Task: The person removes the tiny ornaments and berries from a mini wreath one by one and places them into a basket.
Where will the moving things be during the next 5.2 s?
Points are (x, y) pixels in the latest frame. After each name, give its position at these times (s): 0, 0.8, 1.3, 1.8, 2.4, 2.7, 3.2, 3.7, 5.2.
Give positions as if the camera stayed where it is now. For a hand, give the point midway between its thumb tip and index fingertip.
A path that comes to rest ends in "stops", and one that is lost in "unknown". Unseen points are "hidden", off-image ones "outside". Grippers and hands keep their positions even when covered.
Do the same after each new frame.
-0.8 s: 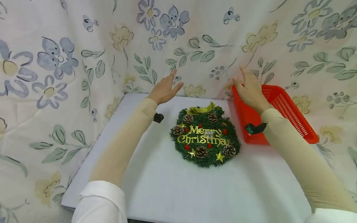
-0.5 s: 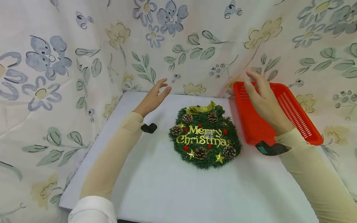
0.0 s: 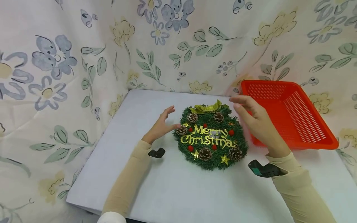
left hand: (177, 114) (177, 124) (180, 128) (182, 130) stops
right hand: (233, 103) (211, 128) (205, 138) (203, 145) (200, 152) (200, 153) stops

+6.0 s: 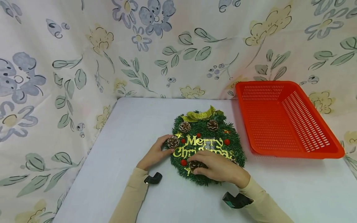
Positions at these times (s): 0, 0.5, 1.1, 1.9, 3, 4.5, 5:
white-tipped pine cone: (196, 165) (196, 162) (198, 160) (203, 153) (215, 143) (238, 111) (251, 97)
right hand: (190, 168) (190, 164) (192, 162) (197, 155) (212, 143) (236, 110) (250, 95)

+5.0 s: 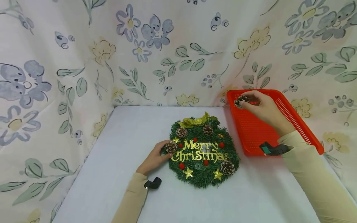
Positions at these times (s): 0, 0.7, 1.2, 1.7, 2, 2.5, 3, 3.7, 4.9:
white-tipped pine cone: (242, 102) (248, 97) (251, 100) (251, 105) (251, 107) (250, 110) (250, 113) (247, 115) (246, 120)
right hand: (241, 100) (247, 94) (250, 98) (249, 104) (250, 104) (249, 108) (248, 112) (247, 114) (245, 118)

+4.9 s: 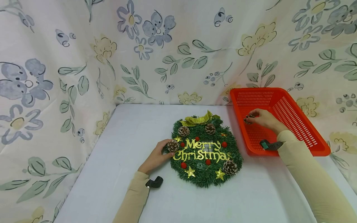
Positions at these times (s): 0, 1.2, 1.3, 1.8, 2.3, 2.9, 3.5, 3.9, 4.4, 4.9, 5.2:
white-tipped pine cone: (249, 119) (250, 128) stops
right hand: (248, 117) (247, 113) (247, 113) (246, 109) (242, 113) (237, 125) (236, 139) (234, 147) (232, 153) (232, 158) (231, 162)

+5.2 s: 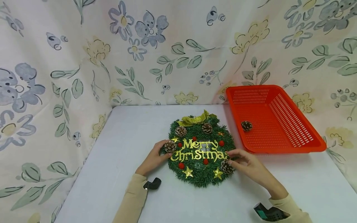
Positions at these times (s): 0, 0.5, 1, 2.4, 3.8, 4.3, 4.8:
white-tipped pine cone: (227, 167) (227, 167) (228, 166) (228, 167) (226, 165) (224, 163) (222, 161)
right hand: (228, 160) (227, 161) (227, 163) (226, 168) (226, 164) (224, 162) (222, 160)

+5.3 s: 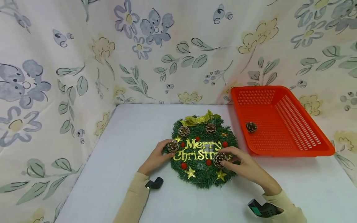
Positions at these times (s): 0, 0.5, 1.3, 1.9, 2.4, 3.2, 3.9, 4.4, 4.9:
white-tipped pine cone: (221, 160) (220, 156) (222, 146) (224, 143) (227, 139) (234, 133) (241, 129) (245, 126) (248, 121)
right hand: (220, 159) (221, 155) (222, 145) (225, 141) (228, 137) (235, 131) (241, 128) (246, 124) (250, 119)

